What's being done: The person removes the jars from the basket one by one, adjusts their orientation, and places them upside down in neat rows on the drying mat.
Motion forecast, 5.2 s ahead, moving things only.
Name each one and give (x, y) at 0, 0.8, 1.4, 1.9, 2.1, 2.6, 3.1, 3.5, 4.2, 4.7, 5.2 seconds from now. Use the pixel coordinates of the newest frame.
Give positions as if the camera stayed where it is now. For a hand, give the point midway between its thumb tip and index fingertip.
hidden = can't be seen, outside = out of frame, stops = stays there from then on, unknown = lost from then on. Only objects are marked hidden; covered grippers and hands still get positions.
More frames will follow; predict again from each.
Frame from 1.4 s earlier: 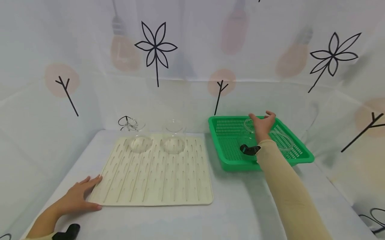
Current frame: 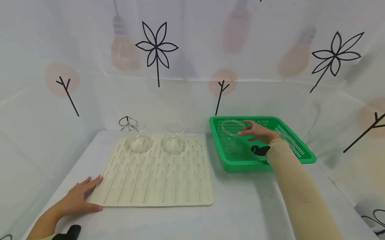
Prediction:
clear plastic jar: (233, 138) (229, 136) (229, 133) (229, 131) (229, 129) (228, 127) (228, 127) (225, 128) (213, 130) (204, 131) (196, 134)
left hand: (106, 194) (106, 194) (106, 194) (106, 194) (106, 194) (106, 195) (126, 178) (138, 163) (157, 149) (170, 144) (178, 138)
right hand: (247, 127) (241, 131) (240, 126) (239, 122) (239, 122) (239, 120) (238, 121) (235, 121) (222, 125) (212, 126) (204, 131)

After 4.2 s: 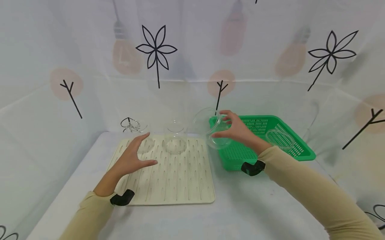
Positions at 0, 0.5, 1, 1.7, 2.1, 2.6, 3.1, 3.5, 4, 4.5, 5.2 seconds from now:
clear plastic jar: (212, 129) (203, 130) (196, 133) (189, 137) (188, 139) (189, 141) (188, 141) (184, 143) (184, 144) stops
left hand: (158, 148) (170, 143) (178, 137) (186, 138) (184, 140) (179, 142) (174, 143) (172, 147) (178, 153) (177, 157) (150, 172)
right hand: (221, 123) (211, 125) (204, 130) (196, 138) (197, 138) (208, 135) (209, 147) (203, 149) (199, 144) (194, 146) (195, 145)

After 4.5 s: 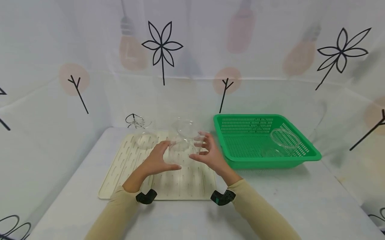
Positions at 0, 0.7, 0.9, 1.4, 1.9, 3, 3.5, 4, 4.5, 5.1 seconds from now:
clear plastic jar: (187, 142) (185, 142) (184, 144) (180, 145) (169, 148) (137, 157) (134, 161) stops
left hand: (181, 155) (154, 168) (144, 173) (125, 186) (117, 187) (116, 189) unknown
right hand: (198, 144) (198, 142) (197, 144) (192, 145) (180, 147) (148, 157) (149, 157) (159, 148) (173, 138) (193, 131)

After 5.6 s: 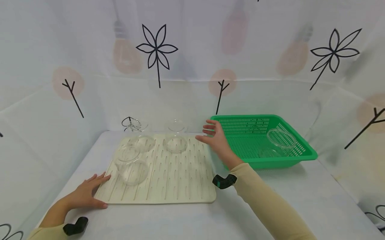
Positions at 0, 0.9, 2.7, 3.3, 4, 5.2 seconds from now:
clear plastic jar: (276, 145) (276, 145) (262, 142) (237, 137) (236, 136) (232, 132)
right hand: (207, 128) (245, 121) (281, 122) (262, 129) (248, 133) (243, 123)

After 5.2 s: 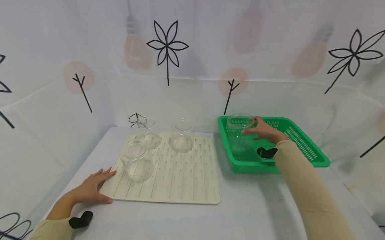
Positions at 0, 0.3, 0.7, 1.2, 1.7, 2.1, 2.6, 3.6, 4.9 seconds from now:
clear plastic jar: (240, 134) (243, 129) (242, 126) (239, 125) (234, 128) (230, 131) (223, 135) (206, 142) (206, 142)
left hand: (119, 187) (118, 188) (119, 187) (119, 180) (128, 157) (146, 149) (170, 144) (200, 141) (195, 142)
right hand: (252, 125) (255, 122) (255, 119) (252, 118) (244, 120) (238, 123) (230, 129) (212, 145) (227, 136)

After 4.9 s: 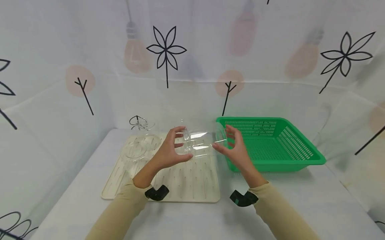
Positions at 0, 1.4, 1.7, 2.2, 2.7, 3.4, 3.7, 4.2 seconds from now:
clear plastic jar: (205, 141) (199, 140) (197, 139) (192, 139) (188, 142) (183, 152) (182, 155) hidden
left hand: (194, 141) (197, 151) (196, 151) (176, 147) (145, 149) (120, 166) (117, 174) unknown
right hand: (225, 135) (215, 136) (213, 137) (207, 137) (202, 139) (196, 150) (195, 154) unknown

